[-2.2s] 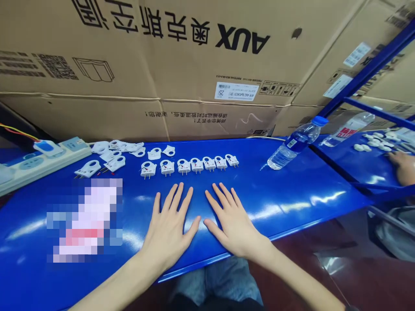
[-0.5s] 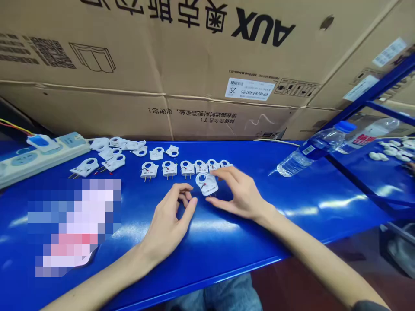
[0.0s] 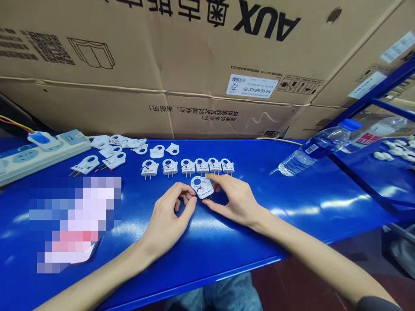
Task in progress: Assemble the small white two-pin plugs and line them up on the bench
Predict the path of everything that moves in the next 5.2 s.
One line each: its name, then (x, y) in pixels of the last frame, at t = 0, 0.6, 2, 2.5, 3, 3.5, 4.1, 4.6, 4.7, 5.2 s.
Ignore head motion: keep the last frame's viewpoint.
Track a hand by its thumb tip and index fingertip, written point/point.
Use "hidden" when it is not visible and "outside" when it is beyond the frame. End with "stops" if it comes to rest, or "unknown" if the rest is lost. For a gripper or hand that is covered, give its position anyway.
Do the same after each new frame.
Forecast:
white two-pin plug: (202, 187) (202, 189) (241, 164) stops
white two-pin plug: (228, 166) (228, 166) (228, 166) (228, 166) (227, 164) (208, 181) (203, 190) (202, 191) (202, 191) (224, 162)
left hand: (195, 195)/(195, 197) (196, 197)/(197, 201) (197, 205)/(196, 211) (193, 201)/(194, 205) (194, 200)/(194, 205) (193, 197)/(193, 195) (195, 196)/(195, 199) (194, 196)/(195, 202) stops
right hand: (204, 200)/(203, 177) (205, 201)/(205, 178) (239, 171)/(244, 161) (230, 176)/(231, 153) (229, 176)/(226, 156) (209, 197)/(205, 170) (206, 205)/(199, 183) (205, 207)/(198, 183) (205, 206)/(199, 183) (222, 175)/(223, 155)

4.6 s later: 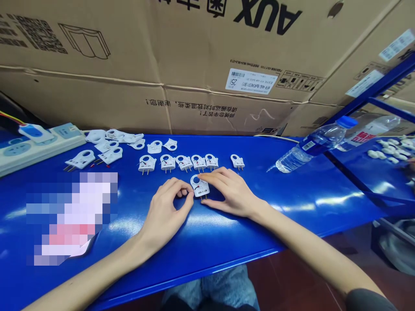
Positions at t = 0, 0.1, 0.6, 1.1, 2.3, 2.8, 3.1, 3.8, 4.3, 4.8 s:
white two-pin plug: (200, 186) (200, 186) (222, 157) (224, 160) stops
white two-pin plug: (212, 161) (212, 161) (212, 161) (212, 161) (203, 178) (200, 183) (199, 184) (200, 184) (202, 184) (211, 167)
left hand: (192, 191)/(192, 196) (192, 191)/(192, 197) (194, 193)/(193, 198) (194, 195)/(195, 199) (191, 189)/(191, 186) (193, 189)/(193, 192) (191, 189)/(192, 194) (192, 189)/(192, 196) stops
right hand: (202, 201)/(196, 178) (203, 200)/(197, 178) (220, 170)/(222, 150) (225, 170)/(221, 156) (211, 191)/(206, 183) (209, 197)/(203, 189) (208, 197)/(202, 190) (208, 197)/(204, 189) (208, 193)/(204, 186) (215, 180)/(213, 172)

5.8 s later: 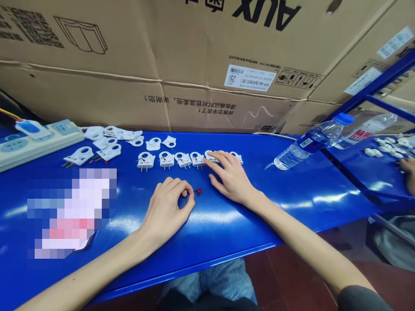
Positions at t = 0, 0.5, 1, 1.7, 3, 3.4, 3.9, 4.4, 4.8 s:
white two-pin plug: (197, 159) (201, 164) (197, 177) (198, 176) (197, 159) stops
white two-pin plug: (183, 159) (183, 159) (183, 159) (183, 159) (183, 159) (183, 158) (186, 166) (186, 170) (185, 172)
left hand: (192, 193)/(191, 198) (192, 191)/(191, 197) (189, 186)/(188, 181) (189, 184)/(189, 191) (189, 190)/(189, 196) (184, 185)/(185, 187) (184, 178)/(182, 177) (182, 175)/(180, 179) (181, 176)/(177, 175)
right hand: (211, 174)/(203, 161) (210, 177)/(202, 173) (207, 184)/(203, 185) (207, 185)/(202, 184) (195, 168)/(189, 157) (188, 169)/(185, 160) (197, 181)/(193, 172) (195, 183)/(189, 175) (194, 185)/(188, 177)

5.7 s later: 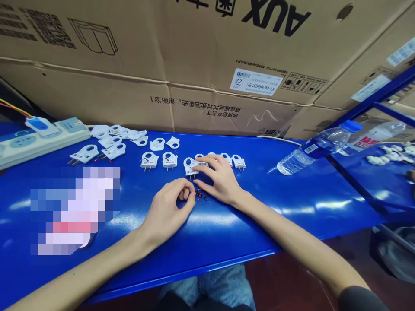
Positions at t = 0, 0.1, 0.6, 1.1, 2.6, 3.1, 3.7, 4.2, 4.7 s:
white two-pin plug: (170, 160) (170, 160) (170, 160) (170, 161) (195, 173) (195, 172) (201, 168) (194, 172) (183, 165)
left hand: (193, 192)/(193, 197) (194, 195)/(194, 201) (193, 196)/(194, 201) (186, 185)/(187, 189) (189, 180)/(190, 185) (190, 184)/(190, 188) (193, 192)/(195, 195) (187, 185)/(187, 174) (177, 174)/(179, 171)
right hand: (195, 180)/(193, 170) (193, 178)/(191, 167) (190, 171)/(190, 159) (174, 168)/(174, 164) (206, 177)/(202, 175) (207, 176)/(203, 175) (209, 172)/(205, 170) (203, 179)/(201, 175) (201, 182)/(199, 176)

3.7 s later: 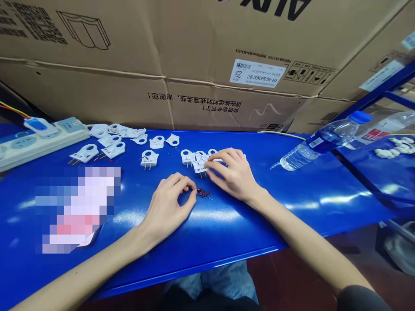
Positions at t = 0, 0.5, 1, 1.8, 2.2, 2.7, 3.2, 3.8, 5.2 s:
white two-pin plug: (200, 165) (193, 169) (182, 163) (169, 161) (169, 156) stops
white two-pin plug: (149, 158) (149, 158) (149, 158) (149, 158) (149, 158) (151, 158) (157, 155) (193, 173) (195, 170)
left hand: (193, 189)/(195, 192) (187, 183)/(187, 171) (176, 172)/(179, 169) (169, 168)/(167, 166) (169, 170)/(170, 158) (150, 166)/(150, 166) (157, 162)/(155, 160) (190, 184)/(192, 179) (185, 176)/(187, 179)
right hand: (208, 169)/(205, 167) (203, 176)/(201, 172) (201, 180)/(199, 173) (201, 178)/(199, 175) (202, 178)/(199, 175) (202, 177)/(199, 175) (203, 176)/(198, 171) (201, 182)/(194, 168) (204, 177)/(199, 170)

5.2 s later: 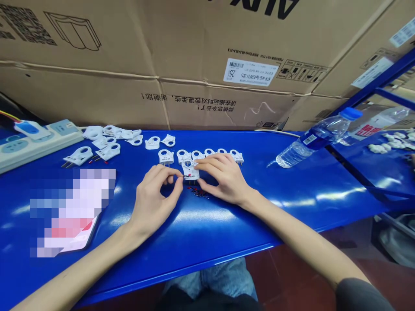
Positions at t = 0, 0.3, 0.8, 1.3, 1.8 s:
white two-pin plug: (191, 170) (198, 163) (191, 170) (168, 158) (150, 160)
left hand: (180, 176)/(182, 179) (189, 187)/(191, 191) (184, 181)/(187, 172) (164, 167)/(163, 162) (147, 164)/(148, 164)
right hand: (199, 177)/(194, 170) (205, 169)/(202, 161) (198, 177)/(195, 169) (200, 175)/(192, 163) (213, 165)/(209, 152)

